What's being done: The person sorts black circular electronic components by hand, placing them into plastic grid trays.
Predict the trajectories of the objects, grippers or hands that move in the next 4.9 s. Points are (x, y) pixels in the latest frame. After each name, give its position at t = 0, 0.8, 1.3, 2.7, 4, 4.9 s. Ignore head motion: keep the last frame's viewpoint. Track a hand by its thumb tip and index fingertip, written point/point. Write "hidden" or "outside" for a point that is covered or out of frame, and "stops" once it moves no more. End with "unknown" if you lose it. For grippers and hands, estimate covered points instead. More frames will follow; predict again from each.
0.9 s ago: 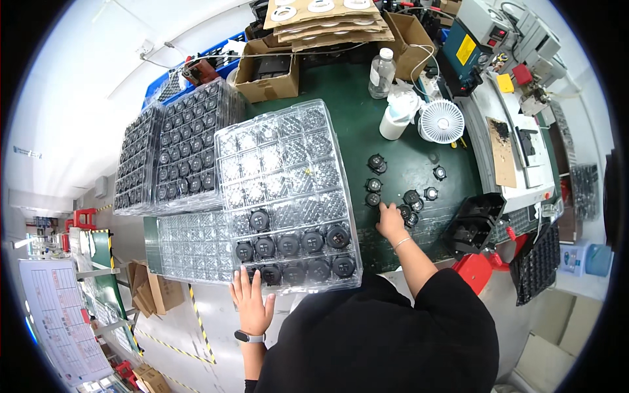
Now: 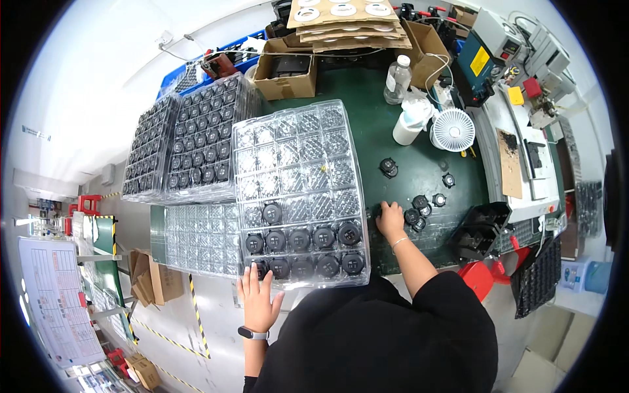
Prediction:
black round component: (378, 209) (337, 210) (295, 211) stops
black round component: (376, 212) hidden hidden (346, 202) stops
black round component: (387, 165) (387, 165) hidden hidden (396, 158) (387, 196)
left hand: (280, 293)/(269, 273) (281, 281)/(269, 260) (277, 284)/(265, 263) (294, 251)/(287, 232) (285, 288)/(269, 271) (295, 280)/(285, 262)
right hand: (381, 218)/(383, 204) (294, 213)/(276, 195) (315, 209)/(300, 206) (348, 206)/(347, 191) (394, 165)/(394, 149) (376, 229)/(366, 217)

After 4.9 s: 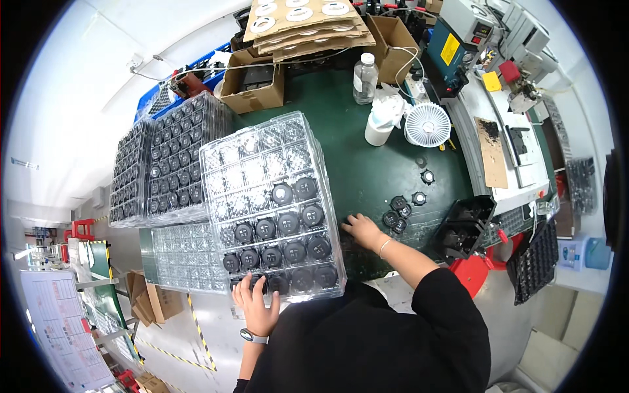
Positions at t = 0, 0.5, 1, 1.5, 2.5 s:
black round component: (367, 198) (363, 218) (373, 219) (378, 208) (391, 220)
black round component with silver face: (428, 177) (428, 177) (428, 177) (428, 177) (412, 192)
left hand: (274, 294)/(262, 278) (269, 299)/(256, 284) (272, 296)/(262, 281) (270, 301)/(261, 286) (279, 306)/(270, 289)
right hand: (356, 234)/(345, 223) (360, 228)/(368, 215) (367, 228)/(375, 211) (377, 216)/(386, 202) (411, 200)/(415, 186)

